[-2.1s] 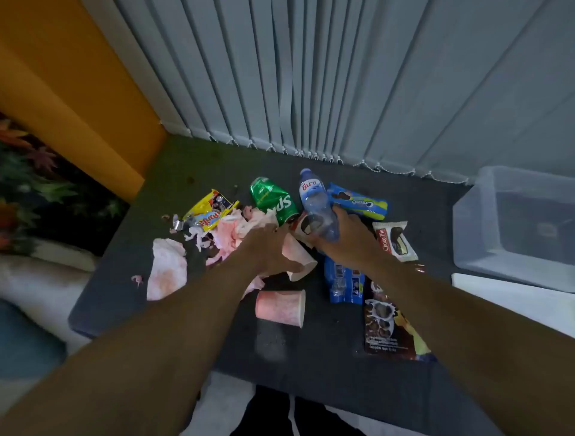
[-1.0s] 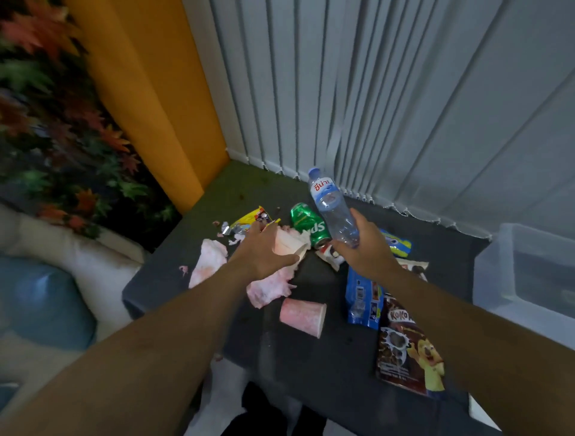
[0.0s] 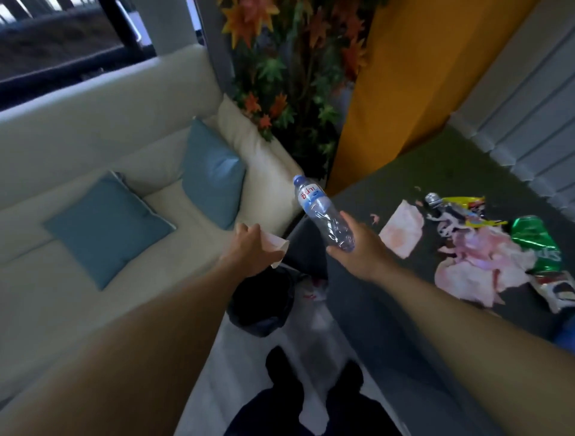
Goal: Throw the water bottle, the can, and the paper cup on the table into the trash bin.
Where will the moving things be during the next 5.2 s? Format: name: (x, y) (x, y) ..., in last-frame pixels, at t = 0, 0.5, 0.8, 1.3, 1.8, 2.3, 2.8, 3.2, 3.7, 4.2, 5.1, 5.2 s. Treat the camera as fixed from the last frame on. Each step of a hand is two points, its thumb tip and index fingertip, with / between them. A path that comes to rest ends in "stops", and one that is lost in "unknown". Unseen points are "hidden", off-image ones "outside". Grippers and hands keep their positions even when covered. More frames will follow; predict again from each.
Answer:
clear plastic water bottle: (323, 213) (291, 276) (284, 288) (268, 311) stops
pale pink paper cup: (273, 246) (256, 292) (252, 300) (258, 307) (258, 307) (258, 307) (258, 307) hidden hidden hidden hidden hidden
pink paper cup: (485, 336) (485, 336) (485, 336) (485, 336) (485, 336) (485, 336) (485, 336) (485, 336) (485, 336) (482, 336) (563, 301) (566, 300)
left hand: (285, 253)/(258, 234) (260, 285)/(237, 277) (257, 289)/(236, 286) (255, 296)/(236, 283) (253, 267)/(238, 252) (272, 215)/(261, 196) (381, 195)/(364, 167) (477, 223)/(465, 193) (532, 279)/(522, 246) (535, 276)/(528, 245) (554, 276)/(540, 219) (554, 274)/(541, 218)
right hand: (328, 248)/(343, 211) (292, 296)/(296, 271) (282, 301)/(287, 278) (272, 307)/(280, 283) (265, 275)/(277, 256) (293, 221)/(306, 201) (413, 207)/(423, 187) (528, 240)/(541, 224) (568, 312)/outside (506, 365)/(500, 330) (574, 319)/outside outside

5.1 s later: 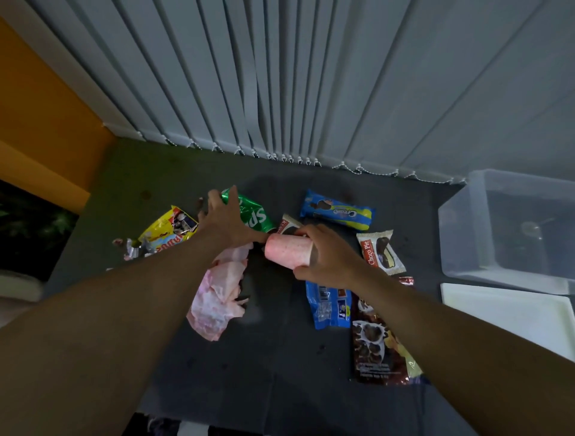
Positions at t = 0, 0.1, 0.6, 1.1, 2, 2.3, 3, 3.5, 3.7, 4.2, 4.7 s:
pink paper cup: (288, 251) (289, 250) (271, 230) (164, 265) (92, 384) (121, 382) (156, 380) (144, 417) stops
green Sprite can: (249, 211) (246, 211) (199, 211) (74, 301) outside outside (133, 407) stops
left hand: (270, 234)/(233, 185) (268, 234)/(231, 184) (222, 229)/(165, 190) (64, 333)/outside outside outside outside outside outside outside outside
right hand: (295, 271)/(296, 232) (295, 270)/(297, 232) (268, 257)/(274, 221) (127, 317)/(129, 270) outside/(5, 432) outside/(45, 418) outside/(93, 408) outside/(85, 411) outside/(58, 419) outside outside

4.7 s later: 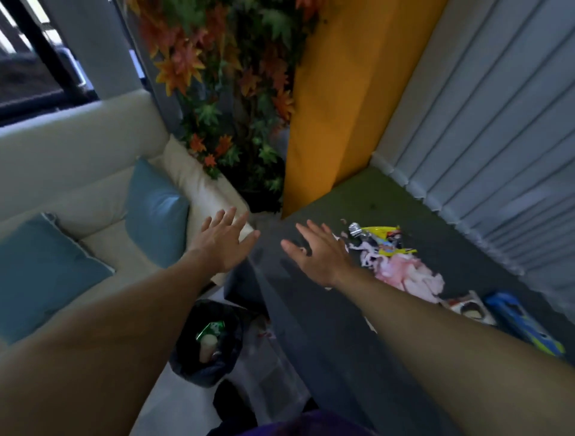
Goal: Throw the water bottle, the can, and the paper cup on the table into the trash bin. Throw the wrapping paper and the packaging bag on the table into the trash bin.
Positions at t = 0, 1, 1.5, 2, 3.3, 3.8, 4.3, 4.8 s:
yellow snack bag: (379, 238) (379, 238) (387, 246) (375, 264) (321, 280) (330, 277) stops
crumpled pink wrapping paper: (406, 274) (406, 274) (395, 292) (392, 298) (382, 289) (395, 288) (396, 287) (408, 286)
flat stained pink tissue: (331, 267) (331, 267) (331, 267) (331, 267) (340, 251) hidden hidden hidden
left hand: (257, 230)/(246, 207) (398, 255)/(395, 224) (400, 243)/(393, 220) (391, 240)/(384, 234) (341, 263)/(345, 233) (352, 257)/(341, 250) (356, 255)/(346, 246) (354, 258)/(345, 247)
right hand: (284, 242)/(298, 223) (433, 280)/(453, 256) (404, 275)/(430, 257) (411, 281)/(417, 265) (386, 285)/(386, 261) (410, 279)/(415, 259) (405, 275)/(410, 264) (425, 277)/(422, 268)

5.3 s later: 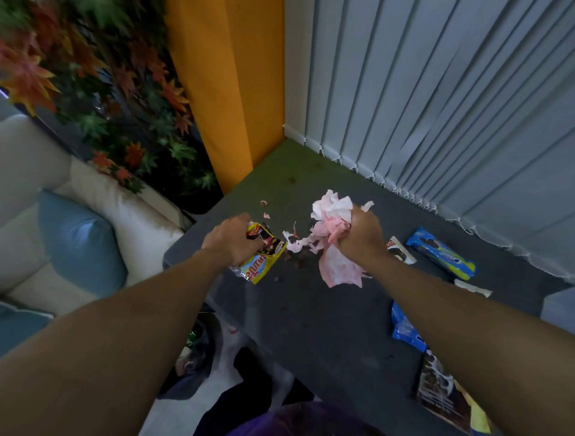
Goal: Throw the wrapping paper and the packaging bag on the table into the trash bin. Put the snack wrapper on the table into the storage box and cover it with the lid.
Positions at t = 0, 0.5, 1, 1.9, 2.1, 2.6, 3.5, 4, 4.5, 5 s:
yellow snack bag: (261, 255) (202, 268) (82, 319) (99, 354) (122, 354) (152, 366) (159, 368) (159, 368) (159, 368) hidden
crumpled pink wrapping paper: (335, 237) (301, 228) (209, 249) (175, 317) (182, 322) (190, 337) (182, 348) stops
left hand: (264, 238)/(253, 232) (211, 244)/(199, 238) (99, 288)/(85, 285) (96, 345)/(88, 347) (119, 346)/(111, 350) (157, 356)/(148, 347) (102, 336)/(95, 323) (70, 299)/(67, 275) (159, 239)/(157, 211) (265, 210)/(265, 183)
right hand: (338, 227)/(339, 225) (291, 226)/(295, 214) (183, 253)/(174, 242) (132, 321)/(137, 312) (149, 327)/(150, 316) (165, 340)/(169, 325) (116, 335)/(128, 309) (87, 299)/(111, 266) (188, 249)/(211, 220) (301, 221)/(317, 201)

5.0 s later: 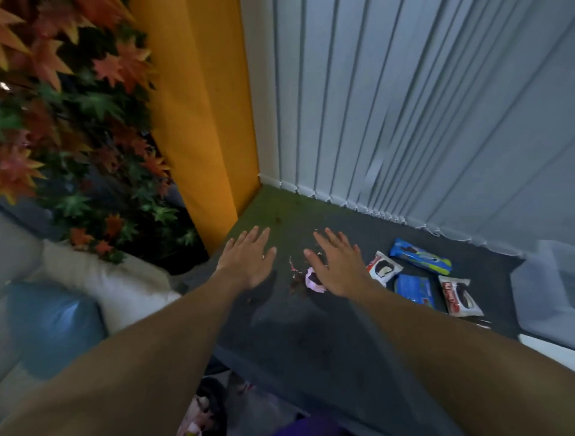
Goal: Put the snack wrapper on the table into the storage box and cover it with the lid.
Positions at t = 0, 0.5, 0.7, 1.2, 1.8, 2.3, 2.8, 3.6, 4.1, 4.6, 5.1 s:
slim blue and green Oreo pack: (420, 257) (420, 257) (420, 257) (420, 257) (420, 257) (420, 257) (425, 252) outside outside (560, 293) outside
wide blue snack pack: (414, 290) (414, 290) (414, 290) (414, 290) (414, 290) (414, 290) (424, 306) (489, 288) (500, 291) (474, 291) (501, 272)
left hand: (274, 247)/(267, 225) (321, 238)/(316, 219) (340, 235)/(339, 217) (400, 248)/(403, 229) (440, 277)/(430, 250) (444, 307)/(423, 273) (434, 307)/(420, 279) (504, 281)/(484, 256) (513, 281)/(495, 255) (489, 279)/(469, 256) (515, 259)/(491, 232)
right hand: (308, 250)/(315, 231) (356, 244)/(365, 231) (378, 246)/(390, 234) (452, 271)/(470, 263) (479, 278)/(491, 263) (435, 267)/(441, 246) (438, 265)/(438, 250) outside (558, 303)/outside (537, 294)/(543, 293) (556, 284)/(566, 275)

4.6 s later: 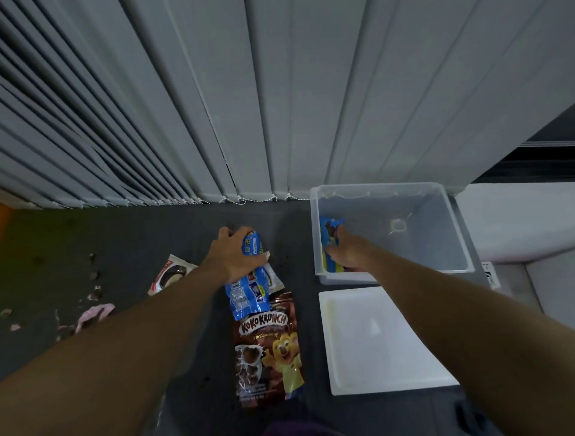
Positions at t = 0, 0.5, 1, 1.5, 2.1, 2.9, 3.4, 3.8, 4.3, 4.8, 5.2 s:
wide blue snack pack: (248, 279) (260, 251) (332, 222) (365, 240) (365, 249) (363, 240) stops
Choco Pie packet: (172, 275) (172, 275) (172, 275) (172, 275) (172, 275) (172, 275) (172, 275) (172, 275) (172, 275) (184, 273) (200, 248)
Choco Pie packet: (272, 280) (272, 280) (272, 280) (272, 280) (272, 280) (272, 280) (272, 280) (272, 280) (272, 280) (250, 271) (251, 228)
left hand: (266, 255)/(251, 230) (275, 228)/(254, 199) (352, 206)/(334, 179) (380, 227)/(365, 206) (369, 266)/(369, 224) (355, 216)/(352, 184) (254, 247)/(241, 211) (216, 276)/(202, 242) (192, 286)/(180, 257) (186, 287)/(182, 262) (203, 262)/(196, 236)
right hand: (327, 242)/(338, 234) (334, 231)/(346, 213) (413, 225)/(453, 197) (412, 222)/(452, 195) (408, 224)/(450, 195) (392, 214)/(422, 186) (307, 232)/(327, 196) (249, 250)/(264, 211) (234, 286)/(242, 246) (245, 282)/(242, 251) (246, 243)/(248, 211)

